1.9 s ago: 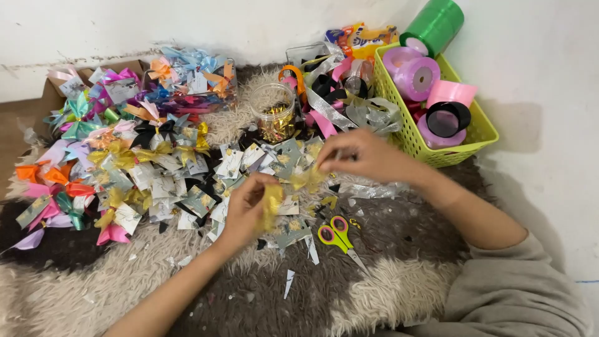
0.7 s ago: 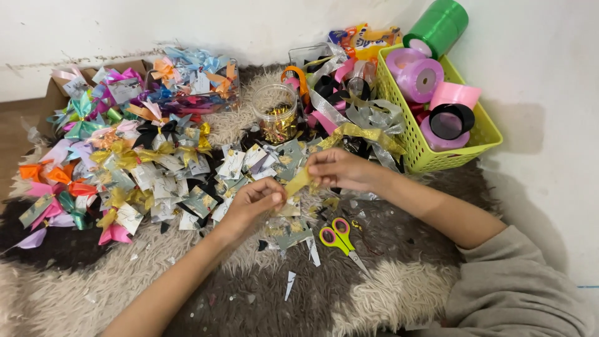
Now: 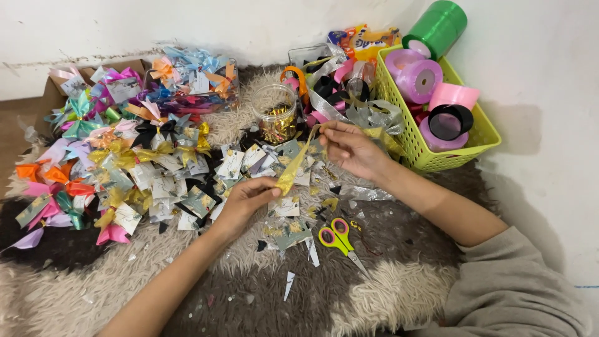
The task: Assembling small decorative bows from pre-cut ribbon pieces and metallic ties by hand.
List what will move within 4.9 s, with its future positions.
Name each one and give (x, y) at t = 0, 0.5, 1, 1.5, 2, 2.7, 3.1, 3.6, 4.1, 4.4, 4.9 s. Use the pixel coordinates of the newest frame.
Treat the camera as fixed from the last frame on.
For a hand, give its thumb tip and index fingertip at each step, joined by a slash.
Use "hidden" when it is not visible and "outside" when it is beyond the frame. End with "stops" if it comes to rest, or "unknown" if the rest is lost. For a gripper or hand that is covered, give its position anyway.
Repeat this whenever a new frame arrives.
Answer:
short gold ribbon piece: (294, 168) (285, 172) (289, 183) (289, 190) (290, 194) (289, 191) (291, 190) (289, 190) (295, 196) (294, 199) (296, 204)
left hand: (278, 195)/(284, 193) (275, 185)/(273, 185) (292, 194)/(289, 188) (283, 191)/(283, 187) (287, 195)/(288, 192) (287, 196)/(288, 191) (286, 194)/(286, 190) (289, 195)/(286, 194) (297, 200)/(294, 203) (290, 202)/(291, 199) (290, 206)/(293, 199)
right hand: (328, 133)/(320, 129) (304, 182)/(300, 177) (293, 195)/(296, 189) (293, 191)/(295, 188) (293, 192)/(298, 189) (293, 196)/(293, 186) (292, 192)/(295, 186) (292, 191)/(294, 187) (296, 183)/(296, 186) (296, 197)/(296, 191) (295, 202)/(294, 193)

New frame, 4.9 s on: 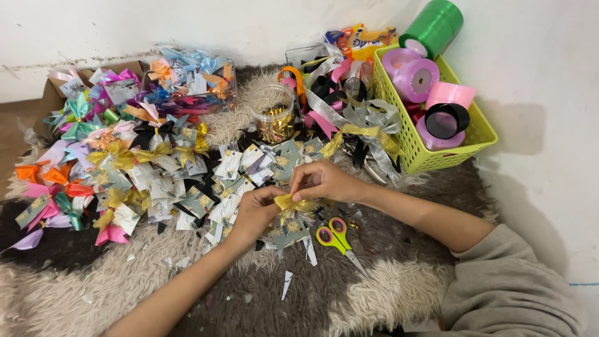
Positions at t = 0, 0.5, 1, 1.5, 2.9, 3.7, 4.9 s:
right hand: (292, 201)/(291, 193) (294, 204)/(294, 196) (295, 203)/(293, 192) (294, 201)/(286, 177) (289, 191)/(290, 188) (291, 194)/(289, 188) (274, 100)/(275, 104)

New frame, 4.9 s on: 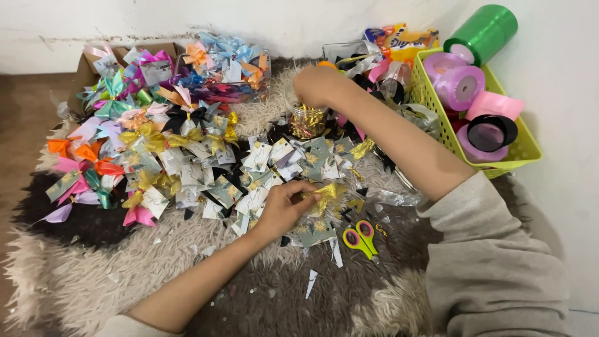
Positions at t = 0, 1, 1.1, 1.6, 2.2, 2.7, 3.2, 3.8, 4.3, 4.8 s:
short gold ribbon piece: (328, 194) (327, 193) (326, 193) (331, 195) (318, 188) (317, 185) (320, 189) (328, 194) (333, 200) (311, 173)
red metallic twist tie: hidden hidden hidden (308, 88) (331, 200) (326, 200) (330, 188) (335, 174) (333, 176) (325, 185)
left hand: (319, 195)/(322, 200) (318, 201)/(320, 198) (317, 202)/(320, 197) (322, 198)/(323, 194) (315, 187)/(317, 183) (314, 187)/(314, 185) (317, 190)/(318, 188) (321, 193)/(324, 191) (325, 200)/(330, 201) (303, 177)/(304, 172)
right hand: (312, 95)/(314, 100) (304, 102)/(301, 109) (303, 106)/(298, 110) (315, 78)/(306, 64) (335, 215)/(331, 211) (332, 223)/(329, 217) (333, 209)/(326, 205) (344, 183)/(339, 182) (336, 182)/(334, 180) (332, 194)/(330, 190)

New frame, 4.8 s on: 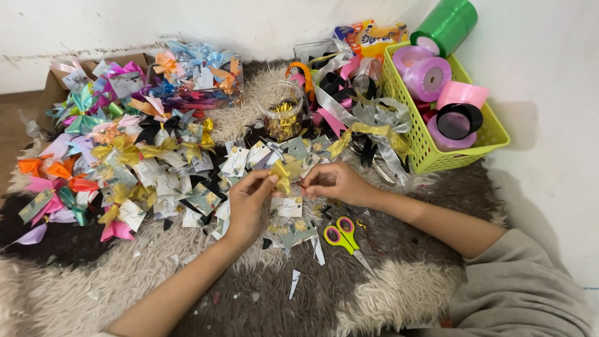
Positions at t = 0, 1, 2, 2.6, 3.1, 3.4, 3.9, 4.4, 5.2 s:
short gold ribbon piece: (285, 174) (299, 187) (292, 179) (290, 176) (299, 182) (300, 183) (303, 186) (302, 187) (298, 199)
left hand: (278, 179)/(279, 174) (296, 192)/(297, 185) (282, 183)/(283, 176) (280, 180)/(281, 174) (289, 187)/(291, 181) (293, 190)/(291, 176) (296, 194)/(292, 178) (299, 194)/(294, 187) (295, 193)/(296, 196)
right hand: (307, 194)/(305, 189) (303, 202)/(293, 167) (306, 195)/(306, 188) (307, 192)/(305, 189) (306, 193)/(305, 188) (302, 194)/(300, 181) (299, 194)/(309, 194) (305, 191)/(310, 192) (302, 191)/(299, 192)

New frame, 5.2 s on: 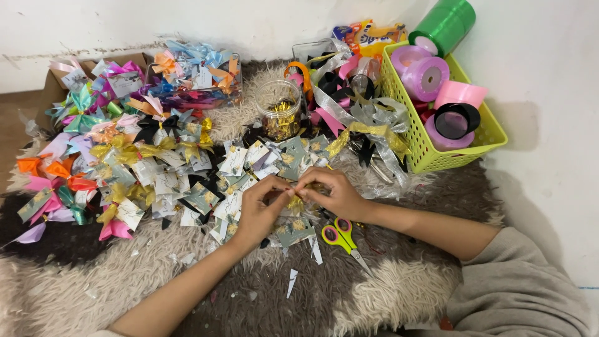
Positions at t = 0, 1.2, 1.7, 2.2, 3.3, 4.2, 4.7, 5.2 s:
right hand: (300, 190)/(298, 191) (298, 195)/(300, 193) (303, 193)/(304, 190) (298, 189)/(295, 188) (299, 191)/(296, 191) (299, 205)/(291, 195) (300, 199)/(291, 197) (302, 202)/(297, 205)

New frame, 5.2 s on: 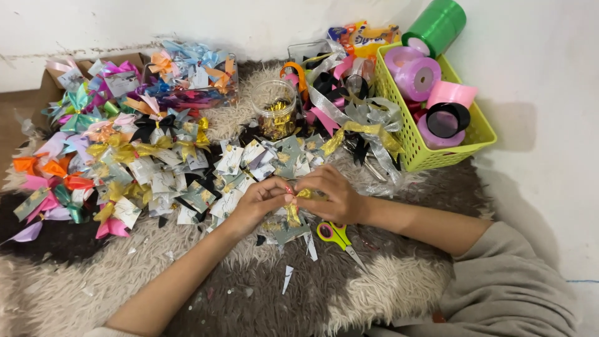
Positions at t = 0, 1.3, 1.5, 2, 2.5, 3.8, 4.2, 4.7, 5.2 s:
short gold ribbon piece: (296, 204) (296, 205) (298, 207) (302, 202) (305, 192) (294, 188) (292, 186) (289, 192) (293, 193)
left hand: (294, 197)/(296, 193) (293, 196)/(295, 196) (293, 199)/(295, 197) (291, 198)/(293, 198) (293, 198)/(296, 200) (292, 193)/(294, 190) (292, 193)/(293, 190) (295, 197)/(294, 194) (287, 186)/(291, 194)
right hand: (298, 200)/(293, 203) (298, 198)/(300, 196) (300, 197)/(300, 199) (299, 197)/(295, 194) (298, 193)/(292, 190) (297, 190)/(296, 185) (297, 186)/(296, 184) (298, 185)/(295, 185) (297, 191)/(294, 192)

